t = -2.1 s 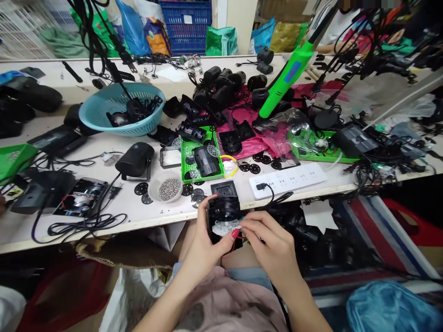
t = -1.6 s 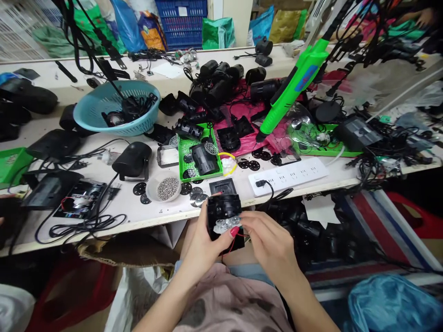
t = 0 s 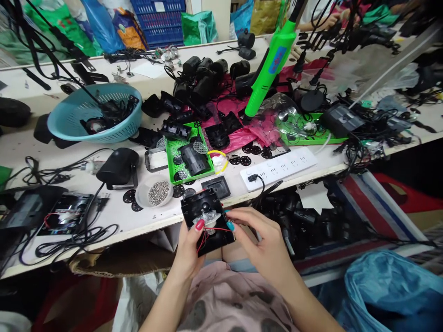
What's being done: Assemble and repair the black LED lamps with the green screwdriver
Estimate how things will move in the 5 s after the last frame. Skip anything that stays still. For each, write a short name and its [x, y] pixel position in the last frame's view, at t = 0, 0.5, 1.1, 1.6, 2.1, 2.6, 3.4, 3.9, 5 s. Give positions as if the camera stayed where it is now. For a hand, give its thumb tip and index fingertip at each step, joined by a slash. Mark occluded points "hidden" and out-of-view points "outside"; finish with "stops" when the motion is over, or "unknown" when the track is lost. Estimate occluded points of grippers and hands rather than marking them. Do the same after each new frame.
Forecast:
black LED lamp body with cord: [206, 221] [210, 219] [216, 220] [217, 221] [220, 221] [217, 215] [219, 220] [220, 222] [207, 209]
left hand: [203, 218]/[203, 200] [203, 207]/[208, 205] [210, 220]/[209, 201] [214, 222]/[209, 198] [214, 224]/[211, 197] [218, 238]/[207, 194] [224, 252]/[213, 199] [219, 248]/[216, 200] [214, 212]/[200, 194]
right hand: [234, 226]/[224, 217] [244, 225]/[233, 216] [254, 227]/[247, 226] [232, 232]/[218, 241] [233, 233]/[219, 240] [229, 232]/[218, 241] [214, 240]/[213, 232] unknown

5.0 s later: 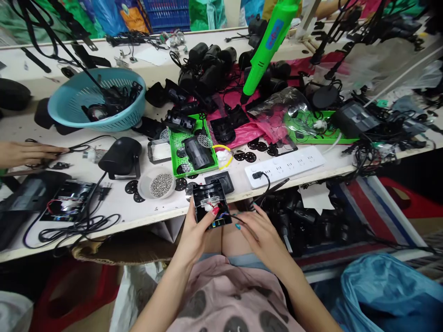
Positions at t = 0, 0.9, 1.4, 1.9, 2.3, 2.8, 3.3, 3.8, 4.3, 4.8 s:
black LED lamp body with cord: [211, 204] [213, 202] [223, 196] [223, 184] [210, 168] [206, 172] [209, 174] [212, 172] [212, 171] [219, 174]
clear faceted lens disc: [204, 140] [204, 140] [204, 140] [204, 140] [204, 140] [204, 140] [204, 140] [202, 140] [209, 139] [215, 150]
right hand: [244, 228]/[235, 214] [240, 217]/[231, 211] [243, 215]/[234, 209] [242, 201]/[237, 205] [230, 190]/[224, 181] [207, 135]/[202, 136] [183, 118]/[184, 112] [207, 145]/[198, 132] [210, 149]/[200, 134] [225, 150]/[204, 143]

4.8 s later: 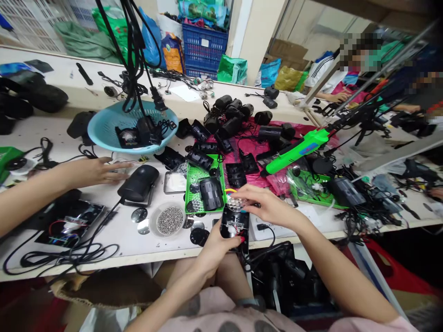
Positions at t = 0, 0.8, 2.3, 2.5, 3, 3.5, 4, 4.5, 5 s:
black LED lamp body with cord: [235, 225] [239, 225] [225, 228] [225, 226] [225, 225] [230, 222] [229, 222] [231, 222] [231, 226]
black curved lamp cover: [211, 193] [211, 193] [208, 187] [229, 177] [239, 220] [250, 212] [237, 218] [240, 217] [234, 224]
left hand: [245, 238]/[239, 221] [246, 239]/[242, 218] [234, 241]/[227, 218] [231, 240]/[226, 219] [218, 215]/[223, 213] [217, 207]/[230, 202] [221, 209]/[230, 202] [221, 207]/[232, 203] [242, 224]/[232, 205]
right hand: [245, 205]/[229, 196] [252, 199]/[239, 188] [217, 203]/[205, 173] [236, 201]/[232, 162] [248, 252]/[249, 201] [257, 243]/[254, 193] [246, 249]/[243, 203] [248, 250]/[246, 203] [243, 251]/[238, 209]

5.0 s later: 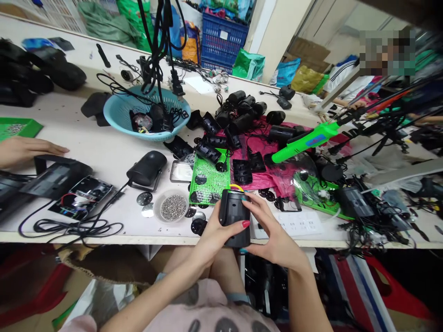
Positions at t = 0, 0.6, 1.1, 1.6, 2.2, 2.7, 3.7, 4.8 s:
black LED lamp body with cord: [234, 219] [236, 221] [237, 220] [238, 221] [236, 223] [237, 223] [240, 235] [233, 210]
black curved lamp cover: [237, 219] [238, 221] [239, 221] [240, 222] [238, 224] [239, 224] [241, 235] [234, 208]
left hand: [246, 219]/[236, 199] [245, 222]/[234, 198] [246, 221]/[234, 197] [247, 222]/[235, 198] [246, 224]/[236, 199] [244, 224]/[236, 200] [244, 238]/[236, 215] [231, 205]/[235, 202]
right hand: [244, 245]/[243, 203] [247, 245]/[246, 203] [248, 246]/[247, 204] [249, 246]/[248, 205] [249, 251]/[246, 209] [249, 248]/[247, 207] [244, 216]/[241, 197] [237, 234]/[254, 211]

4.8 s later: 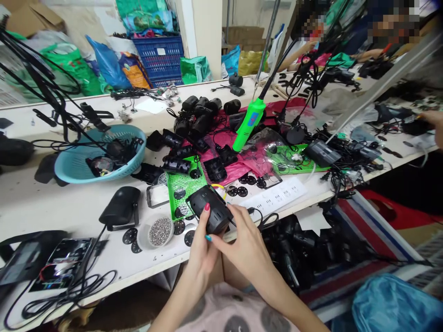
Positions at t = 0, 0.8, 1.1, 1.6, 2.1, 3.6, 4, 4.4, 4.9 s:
black LED lamp body with cord: [210, 211] [209, 211] [202, 211] [214, 227] [207, 239] [225, 331] [226, 331] [221, 307] [213, 237]
black curved lamp cover: [210, 209] [209, 209] [202, 209] [214, 226] [207, 238] [222, 328] [223, 329] [220, 306] [213, 237]
green electric screwdriver: [249, 125] [249, 125] [249, 125] [249, 125] [240, 136] [245, 154] [245, 154] [245, 154] [253, 168]
left hand: [208, 208]/[212, 203] [209, 210]/[211, 206] [200, 208]/[205, 206] [217, 227]/[207, 213] [210, 245]/[202, 227] outside/[204, 313] outside/[205, 311] [212, 305]/[219, 285] [191, 214]/[212, 217]
right hand: [219, 232]/[228, 204] [215, 234]/[222, 205] [230, 225]/[226, 223] [258, 174]/[264, 159] [242, 156]/[249, 143] [246, 207]/[259, 205] [247, 210]/[258, 206] [254, 174]/[253, 158] [243, 175]/[242, 163]

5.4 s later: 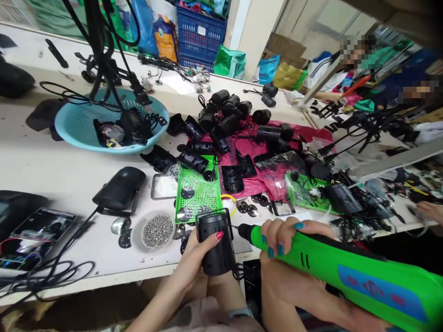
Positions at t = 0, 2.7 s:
green electric screwdriver: [346, 267] [372, 325]
right hand: [335, 288]/[305, 234] [313, 283]/[291, 274]

